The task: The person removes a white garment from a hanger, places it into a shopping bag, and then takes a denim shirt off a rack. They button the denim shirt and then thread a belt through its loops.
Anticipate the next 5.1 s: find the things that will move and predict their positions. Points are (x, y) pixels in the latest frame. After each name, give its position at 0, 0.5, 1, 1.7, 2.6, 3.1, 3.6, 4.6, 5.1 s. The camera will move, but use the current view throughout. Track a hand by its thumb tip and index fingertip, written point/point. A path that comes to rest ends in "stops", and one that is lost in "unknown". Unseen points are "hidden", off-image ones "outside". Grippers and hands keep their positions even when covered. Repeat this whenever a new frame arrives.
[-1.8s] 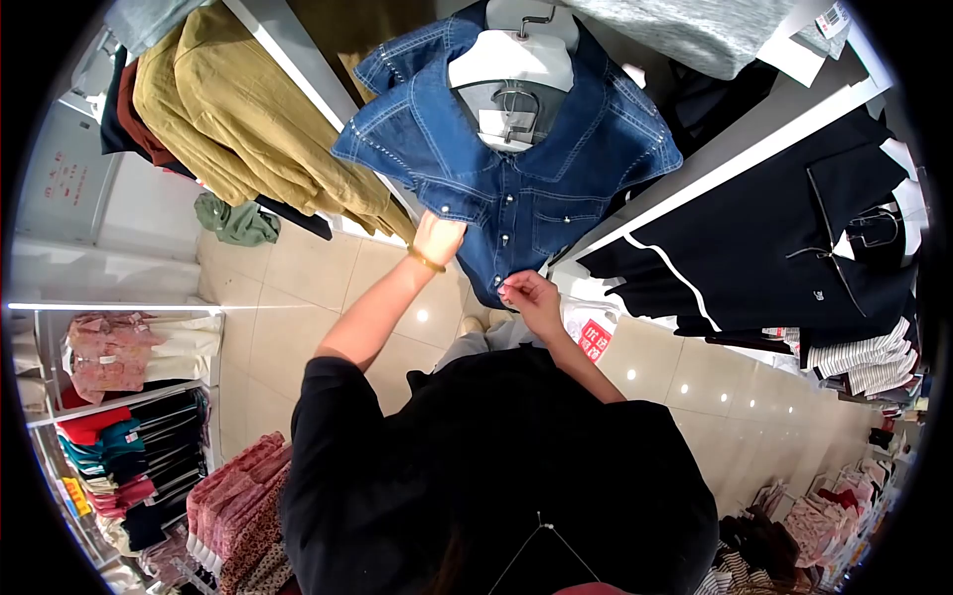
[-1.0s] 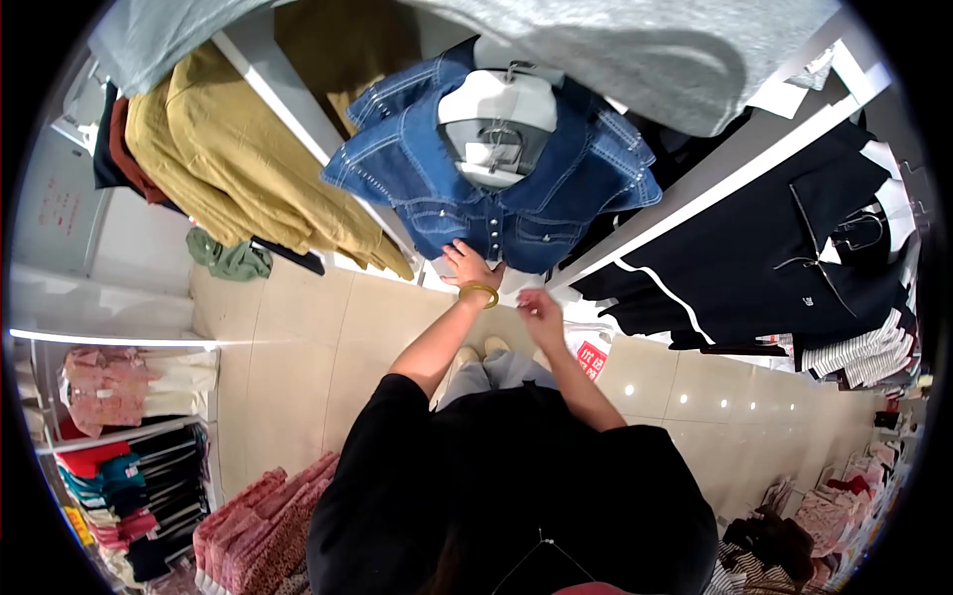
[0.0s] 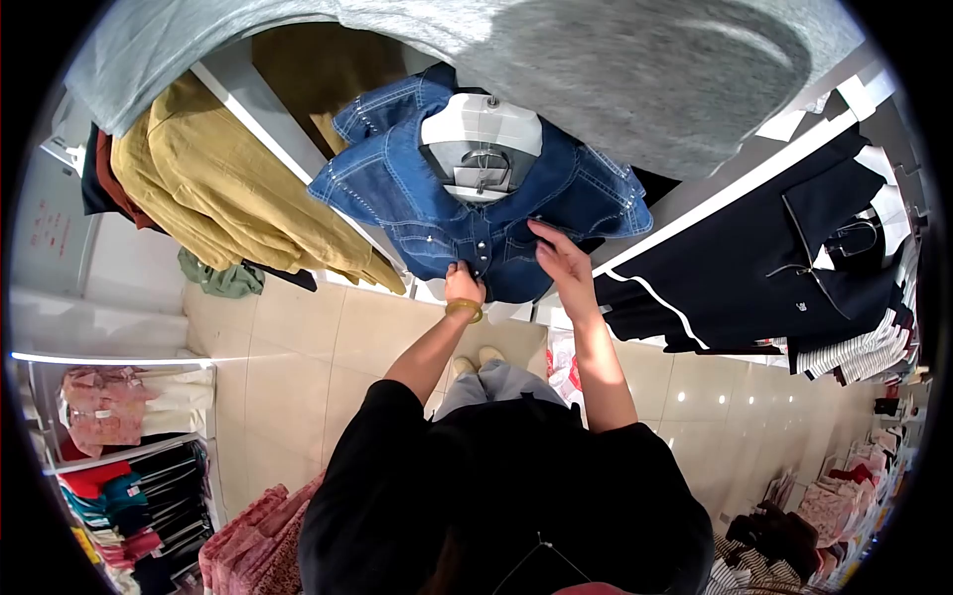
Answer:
blue denim shirt: (479, 223) (469, 240) (461, 243) (472, 240) (470, 238) (475, 235) (476, 239) (473, 237) (466, 238)
left hand: (473, 281)/(464, 268) (453, 351)/(455, 339) (440, 362)/(446, 352) (454, 357)/(448, 339) (454, 352)/(452, 352) (471, 360)/(466, 361) (496, 352)/(487, 358) (483, 352)/(482, 347) (480, 353)/(479, 353)
right hand: (540, 249)/(534, 230) (525, 286)/(527, 271) (507, 282)/(515, 275) (462, 316)/(473, 301) (504, 293)/(495, 283) (507, 321)/(506, 313) (501, 346)/(499, 339) (493, 346)/(492, 341) (488, 350)/(488, 343)

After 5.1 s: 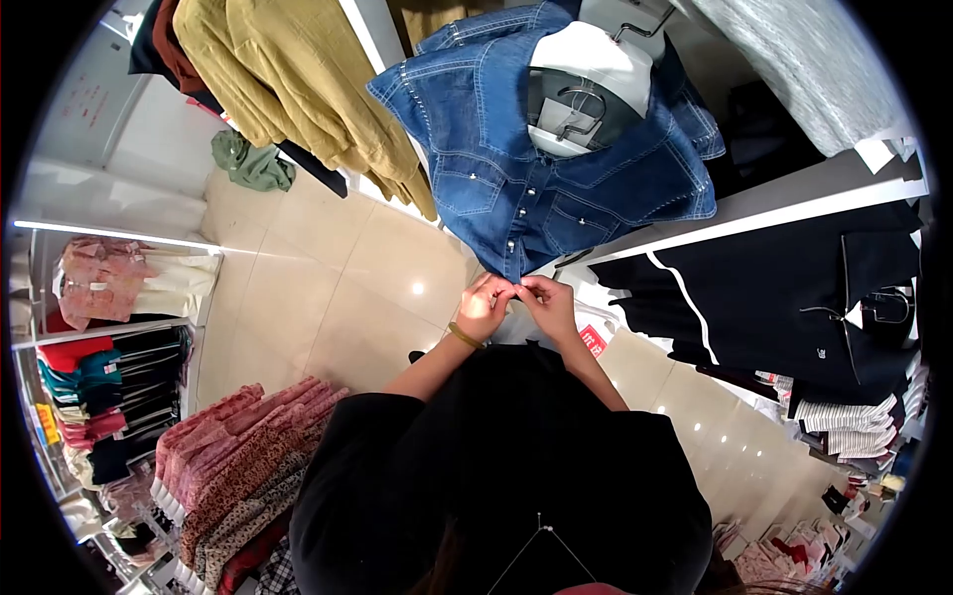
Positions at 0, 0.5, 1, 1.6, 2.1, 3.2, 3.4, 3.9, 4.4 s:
thin black belt: hidden hidden hidden (576, 269) hidden hidden (404, 213) (400, 197) (611, 245)
left hand: (511, 291)/(510, 289) (510, 289)/(507, 288) (505, 289)/(510, 293) (527, 323)/(526, 325) (436, 201)/(425, 185) (438, 224)/(430, 198) (417, 228)/(412, 211) (399, 201)/(395, 198) (362, 199)/(353, 189)
right hand: (518, 291)/(519, 283) (520, 286)/(523, 276) (521, 295)/(526, 287) (520, 291)/(519, 287) (615, 229)/(632, 214) (612, 226)/(611, 210) (618, 236)/(611, 223) (617, 233)/(617, 222) (627, 260)/(630, 253)

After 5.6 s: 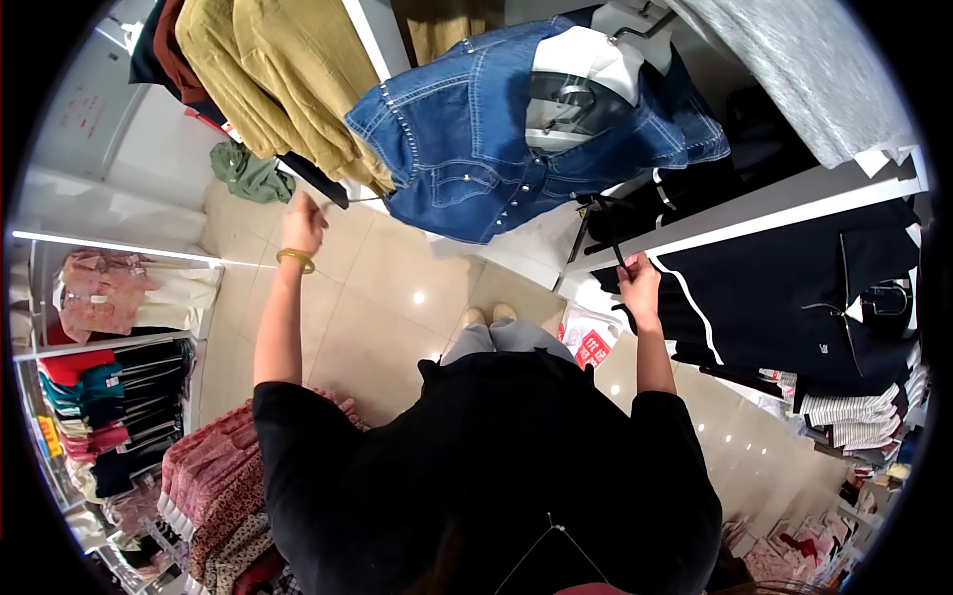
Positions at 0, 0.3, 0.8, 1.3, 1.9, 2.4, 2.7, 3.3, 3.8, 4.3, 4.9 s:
thin black belt: (618, 253) (614, 256) (607, 274) (517, 270) (535, 270) (550, 297) (562, 295) (540, 284) (533, 298) (512, 308) (504, 306)
left hand: (321, 208)/(313, 208) (317, 225)/(309, 229) (386, 280)/(384, 292) (530, 292)/(531, 297) (543, 285)/(553, 282) (439, 267)/(439, 247) (453, 278)/(457, 251) (458, 282)/(461, 249) (464, 292)/(457, 248) (471, 297)/(467, 247) (470, 304)/(467, 252)
right hand: (624, 269)/(629, 266) (620, 282)/(626, 280) (606, 313)/(604, 306) (561, 309)/(555, 298) (560, 273)/(548, 278) (539, 331)/(528, 320) (557, 316)/(545, 304) (545, 301)/(543, 297) (533, 304)/(537, 303) (520, 313)/(521, 313) (517, 314)/(515, 312)

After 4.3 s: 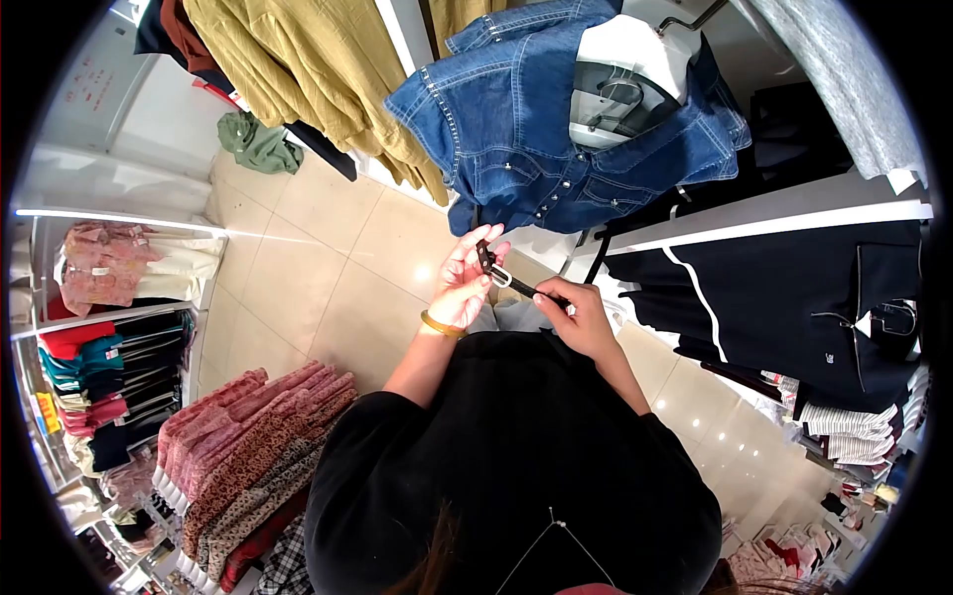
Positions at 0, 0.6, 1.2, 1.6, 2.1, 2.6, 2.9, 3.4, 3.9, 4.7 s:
blue denim shirt: (558, 149) (558, 149) (558, 149) (558, 149) (558, 149) (558, 149) (558, 149) (546, 147) (530, 182) (514, 223)
thin black belt: (530, 292) (522, 290) (444, 258) (413, 217) (401, 221) (337, 186) (341, 193) (374, 218) (406, 214) hidden
left hand: (490, 278)/(487, 226) (489, 285)/(487, 231) (459, 265)/(450, 228) (385, 230)/(392, 230) (370, 229)/(356, 221) (286, 181)/(267, 161) (284, 190)/(266, 173) (305, 207)/(304, 201) (410, 178)/(407, 173) (489, 174)/(491, 174)
right hand: (539, 297)/(540, 297) (535, 298)/(534, 296) (575, 280)/(581, 278) (608, 312)/(612, 293) (599, 285)/(608, 269) (510, 225)/(507, 220) (432, 253)/(424, 246) (632, 168)/(629, 163) (608, 160)/(599, 154) (587, 203)/(578, 198)

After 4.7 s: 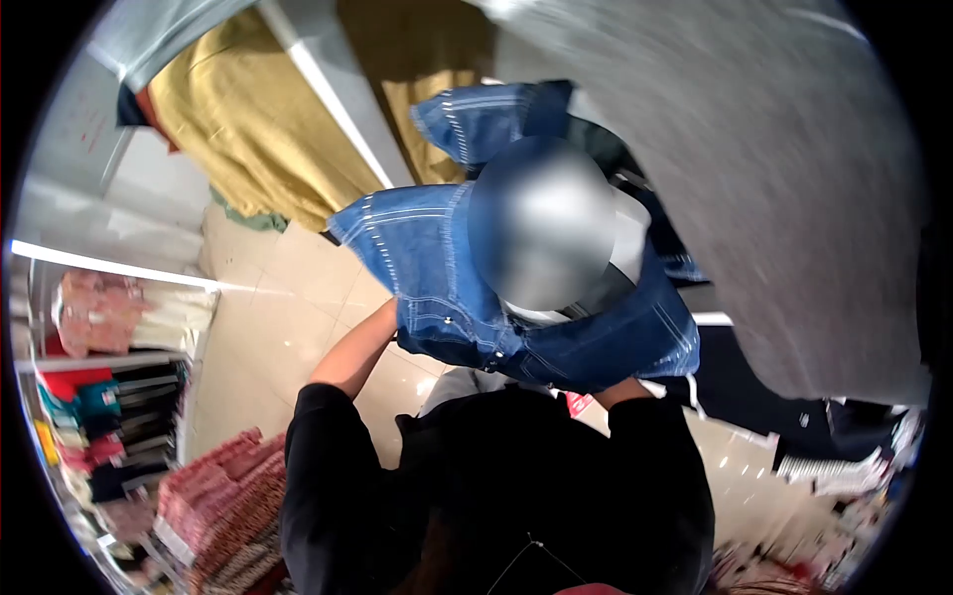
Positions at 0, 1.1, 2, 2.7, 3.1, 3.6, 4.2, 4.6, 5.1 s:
blue denim shirt: (484, 315) (422, 261) (526, 314) (526, 278) (517, 274) (530, 262) stops
thin black belt: hidden hidden (581, 388) (566, 427) (579, 382) (613, 361) (597, 371) (551, 382) (531, 390)
left hand: (459, 266)/(462, 263) (406, 278)/(407, 275) (447, 304)/(444, 302) (437, 292)/(435, 289) (440, 304)/(440, 301) (358, 290)/(369, 301) (399, 334)/(394, 331) (442, 357)/(439, 348) (464, 368)/(468, 341)
right hand: (557, 287)/(549, 280) (467, 328)/(462, 323) (568, 397)/(570, 391) (578, 391)/(583, 385) (583, 387)/(588, 380) (630, 380)/(634, 379) (597, 396)/(602, 390) (544, 409)/(557, 401) (523, 429)/(527, 407)

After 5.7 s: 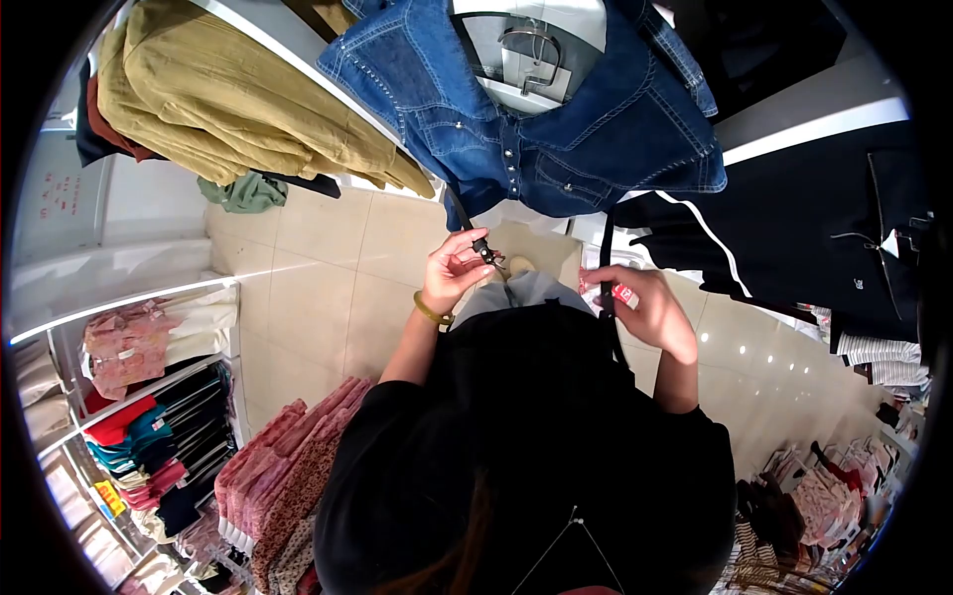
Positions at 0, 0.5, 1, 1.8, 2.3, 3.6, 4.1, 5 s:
thin black belt: (606, 260) (580, 262) (577, 300) (553, 253) (534, 271) (489, 282) (489, 293) (417, 260)
left hand: (489, 269)/(484, 232) (487, 271)/(486, 245) (474, 264)/(476, 233) (474, 264)/(472, 222) (452, 253)/(464, 221) (488, 278)/(479, 244) (504, 294)/(495, 253) (516, 234)/(521, 223)
right hand: (604, 304)/(590, 279) (593, 284)/(612, 271) (562, 306)/(560, 292) (566, 274)/(555, 275) (549, 278)/(536, 285) (495, 297)/(492, 274) (496, 296)/(497, 292) (457, 230)/(457, 226)

